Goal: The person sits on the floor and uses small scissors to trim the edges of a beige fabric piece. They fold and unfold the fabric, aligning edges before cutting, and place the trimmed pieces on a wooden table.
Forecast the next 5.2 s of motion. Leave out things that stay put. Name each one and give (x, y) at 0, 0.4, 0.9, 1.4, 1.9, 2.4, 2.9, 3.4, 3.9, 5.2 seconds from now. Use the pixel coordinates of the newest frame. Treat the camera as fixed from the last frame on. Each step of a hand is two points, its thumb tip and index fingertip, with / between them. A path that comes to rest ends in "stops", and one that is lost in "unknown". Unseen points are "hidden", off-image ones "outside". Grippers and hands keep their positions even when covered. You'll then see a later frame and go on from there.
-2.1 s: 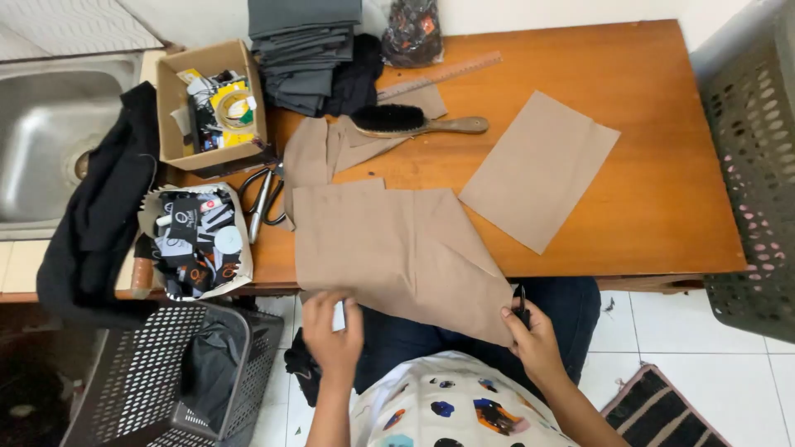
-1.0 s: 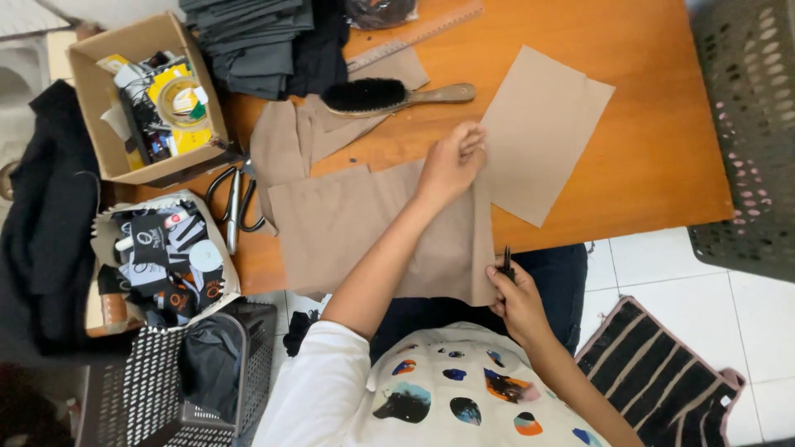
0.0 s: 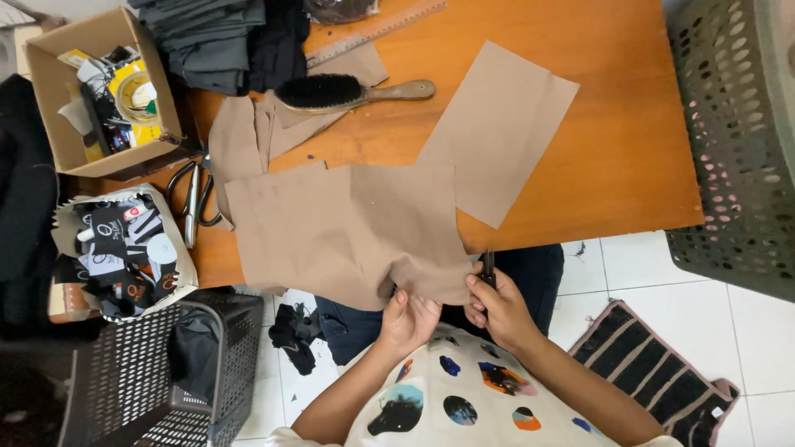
small black thread snips: (488, 268) (491, 283) (489, 277) (470, 280) (469, 292) (474, 298) stops
left hand: (407, 289)/(422, 261) (446, 265)/(441, 255) (454, 254)/(437, 248) (452, 253)/(428, 259) (453, 261)/(431, 267) (458, 264)/(443, 268) (471, 281)/(458, 279) (476, 276)/(463, 281) stops
right hand: (468, 278)/(469, 274) (474, 290)/(476, 294) (497, 268)/(471, 284) (481, 265)/(456, 287) (473, 275)/(458, 298) (488, 281)/(465, 310) (491, 286)/(464, 321) (488, 288)/(459, 311) (492, 287)/(463, 307) (490, 281)/(460, 298)

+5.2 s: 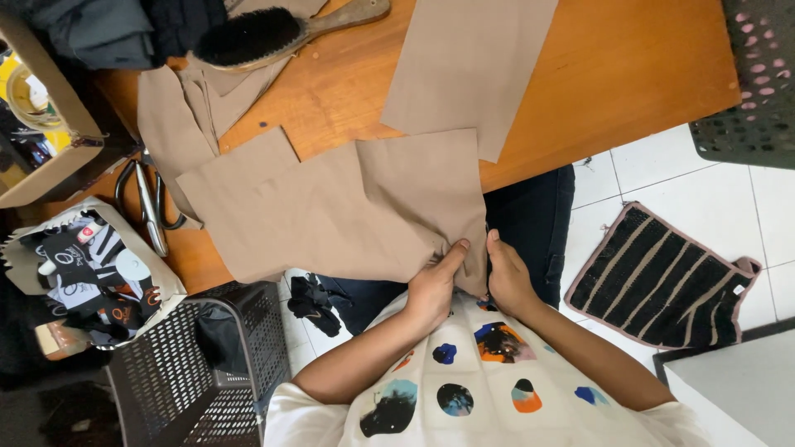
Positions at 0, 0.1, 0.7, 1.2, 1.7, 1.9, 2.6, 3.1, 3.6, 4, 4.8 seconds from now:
large beige fabric piece: (345, 211) (345, 212) (321, 231) (304, 239) stops
small black thread snips: (488, 252) (487, 252) (462, 246) (450, 236) (432, 242) (430, 243) (435, 245) (432, 246) (432, 247) (436, 246) (439, 247)
left hand: (474, 229)/(462, 236) (475, 232)/(463, 234) (408, 260)/(390, 234) (385, 237)/(378, 234) (401, 238)/(393, 240) (402, 245)/(395, 248) (395, 228)/(392, 225) (402, 233)/(396, 228) stops
right hand: (497, 228)/(467, 253) (501, 230)/(475, 252) (432, 260)/(446, 257) (439, 231)/(436, 253) (445, 224)/(420, 243) (440, 230)/(419, 247) (439, 233)/(433, 266) (434, 232)/(434, 269) (432, 232)/(434, 270) (439, 233)/(445, 262) (444, 225)/(450, 259)

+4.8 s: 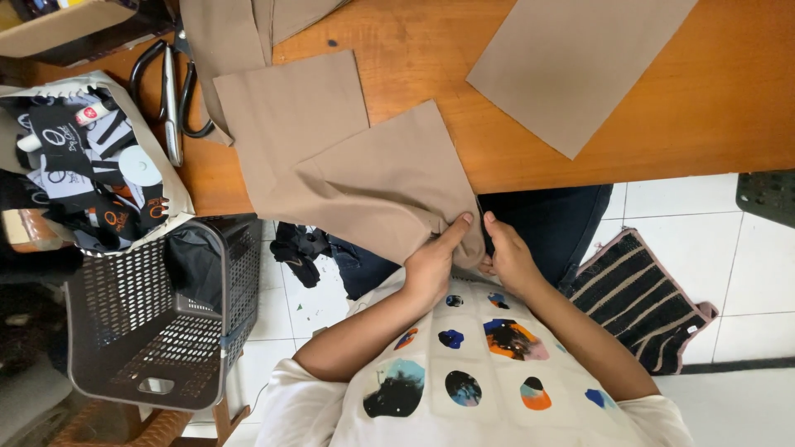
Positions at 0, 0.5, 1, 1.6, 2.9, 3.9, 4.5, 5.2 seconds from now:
left hand: (476, 207)/(456, 204) (479, 213)/(452, 206) (479, 215)/(454, 208) stops
right hand: (496, 209)/(493, 245) (493, 215)/(490, 251) (487, 213)/(482, 254) (486, 217)/(474, 254) (486, 214)/(475, 248) (491, 217)/(480, 249) (489, 220)/(475, 249) (489, 219)/(465, 244)

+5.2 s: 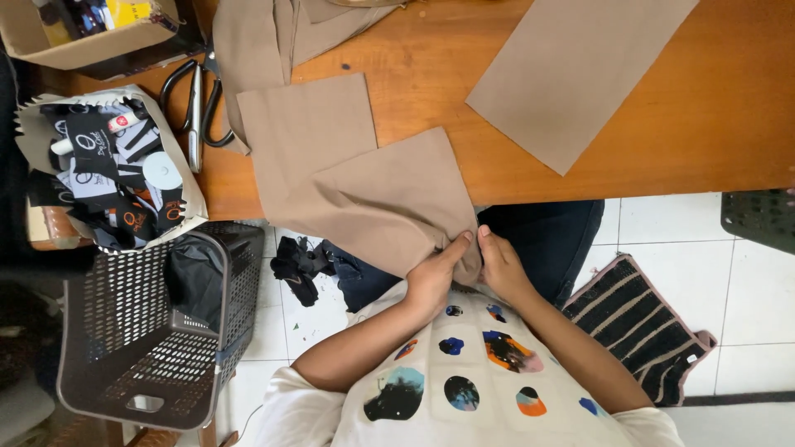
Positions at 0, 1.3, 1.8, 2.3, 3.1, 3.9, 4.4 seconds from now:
large beige fabric piece: (366, 197) (366, 197) (365, 199) (364, 201) (365, 206) (363, 212) (385, 252)
small black thread snips: hidden (480, 241) (480, 241) (480, 242) hidden (494, 235) (529, 251)
left hand: (480, 224)/(452, 226) (480, 225)/(452, 228) (478, 228)/(451, 229) (479, 230)/(451, 229) (479, 238)/(448, 232) (492, 239)/(456, 243) (483, 335)/(488, 322)
right hand: (486, 231)/(463, 255) (488, 225)/(470, 256) (488, 225)/(468, 256) (492, 226)/(478, 260) (486, 224)/(474, 261) (512, 223)/(484, 250) (498, 247)/(515, 264)

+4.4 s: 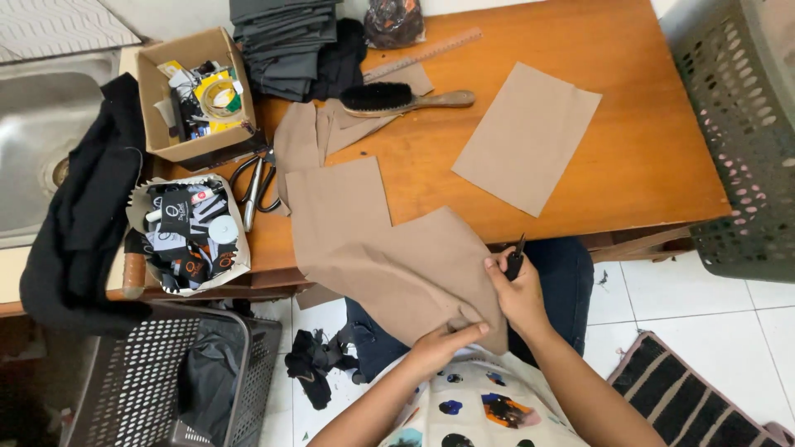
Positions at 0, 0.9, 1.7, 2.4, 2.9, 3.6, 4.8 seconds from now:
large beige fabric piece: (397, 267) (431, 190) (435, 158) (433, 176) (433, 170) (437, 162) (440, 165)
small black thread snips: (514, 260) (540, 103) (506, 67) (491, 76) (484, 72) (470, 86) (469, 88)
left hand: (484, 324)/(490, 322) (452, 132)/(449, 118) (454, 79)/(449, 78) (456, 86)/(451, 90) (466, 94)/(457, 89) stops
right hand: (489, 260)/(505, 272) (494, 128)/(524, 120) (474, 97)/(499, 82) (466, 108)/(483, 92) (476, 68)/(467, 72) (478, 67)/(488, 99) (480, 68)/(489, 104)

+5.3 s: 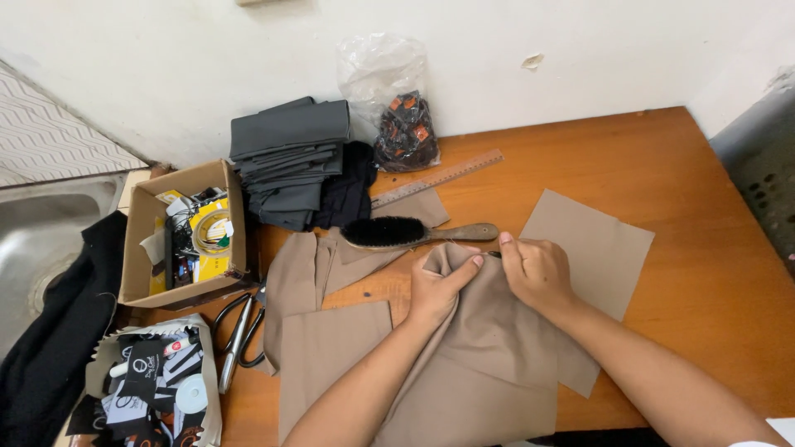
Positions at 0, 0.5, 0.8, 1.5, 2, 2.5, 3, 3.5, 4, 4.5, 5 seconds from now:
small black thread snips: (496, 255) (515, 257) (521, 256) (528, 240) (538, 229) (607, 206) (666, 187) (522, 252) (534, 242) (520, 255) (521, 241)
left hand: (485, 258)/(477, 248) (494, 263)/(490, 267) (493, 280)/(486, 278) (487, 273)/(478, 269) (497, 270)/(470, 265) (482, 265)/(452, 255) (467, 253)/(444, 250) (478, 254)/(468, 270) (486, 260)/(485, 248) (489, 274)/(493, 261) (489, 271)/(486, 257)
right hand: (509, 234)/(521, 275) (498, 255)/(501, 255) (486, 264)/(482, 254) (495, 241)/(492, 239) (516, 222)/(512, 233) (590, 189)/(579, 197) (649, 172)/(649, 172) (481, 275)/(488, 247) (506, 269)/(506, 253) (488, 268)/(488, 261) (500, 236)/(489, 246)

